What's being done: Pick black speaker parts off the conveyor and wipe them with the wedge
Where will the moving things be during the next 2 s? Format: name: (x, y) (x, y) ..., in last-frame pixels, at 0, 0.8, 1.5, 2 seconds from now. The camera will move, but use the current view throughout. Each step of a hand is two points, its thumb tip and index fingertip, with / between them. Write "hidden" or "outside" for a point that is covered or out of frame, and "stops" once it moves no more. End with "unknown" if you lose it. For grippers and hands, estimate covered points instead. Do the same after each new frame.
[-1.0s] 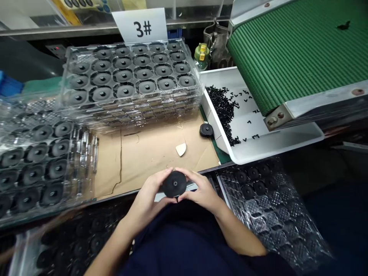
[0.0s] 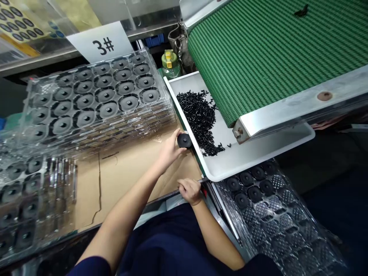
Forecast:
left hand: (185, 149)/(180, 129) (135, 191)/(138, 188) (138, 191)/(142, 190) (144, 193)/(146, 193)
right hand: (181, 183)/(176, 181) (181, 182)/(177, 180) (167, 197)/(156, 181) (156, 204)/(154, 192)

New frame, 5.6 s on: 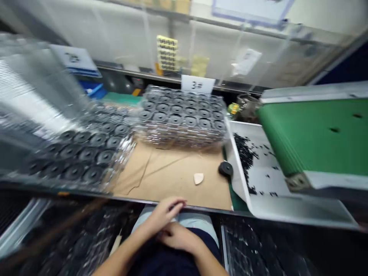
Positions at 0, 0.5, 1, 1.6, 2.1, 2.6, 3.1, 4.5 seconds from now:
left hand: (181, 207)/(186, 205) (141, 216)/(148, 212) (163, 220)/(168, 215) (160, 217)/(166, 213) (160, 217)/(165, 213) (161, 217)/(164, 213) (163, 219)/(164, 215) (166, 213)/(166, 211)
right hand: (161, 233)/(155, 233) (183, 192)/(181, 192) (183, 192)/(181, 192) (182, 192)/(180, 192) (183, 192)/(180, 192) (183, 192)/(180, 191) (182, 192)/(179, 192) (181, 193)/(179, 195)

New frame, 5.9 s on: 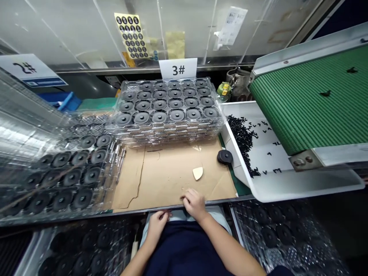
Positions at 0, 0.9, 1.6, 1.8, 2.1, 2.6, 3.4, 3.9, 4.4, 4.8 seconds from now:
left hand: (168, 212)/(171, 215) (168, 212)/(171, 216) (168, 212)/(170, 218) (168, 212)/(171, 217) (169, 211)/(171, 217) (168, 212)/(171, 217) (171, 210)/(170, 214) (171, 211)/(169, 210) (175, 212)/(182, 207) (168, 168)/(161, 156)

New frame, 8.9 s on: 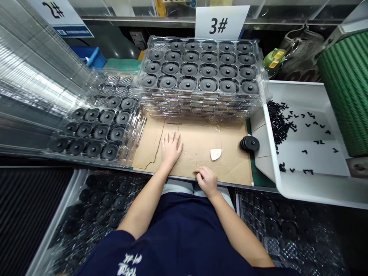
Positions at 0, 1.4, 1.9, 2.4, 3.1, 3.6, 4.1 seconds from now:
right hand: (199, 172)/(194, 174) (200, 172)/(194, 174) (200, 172)/(194, 174) (199, 172)/(194, 174) (199, 173)/(193, 174) (198, 174)/(193, 175) outside/(346, 117)

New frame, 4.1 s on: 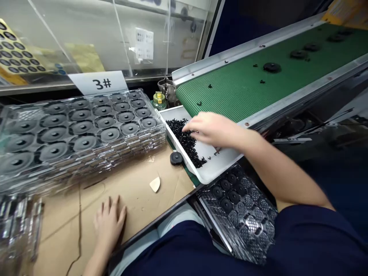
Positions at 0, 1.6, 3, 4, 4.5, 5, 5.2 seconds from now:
black oval speaker part: (272, 67) (131, 155) (91, 255) (118, 250) (123, 272) (101, 258) (93, 252)
white wedge sponge: (155, 184) (150, 185) (145, 206) (114, 226) outside (81, 268) (145, 194)
left hand: (122, 205)/(117, 197) (135, 195)/(139, 184) (66, 275)/(88, 242) (95, 273)/(116, 226) (110, 274)/(125, 241) unknown
right hand: (189, 134)/(185, 130) (163, 141)/(148, 117) (138, 213)/(134, 203) (105, 258)/(87, 256) (92, 274)/outside (85, 254)/(69, 253) (132, 204)/(130, 200)

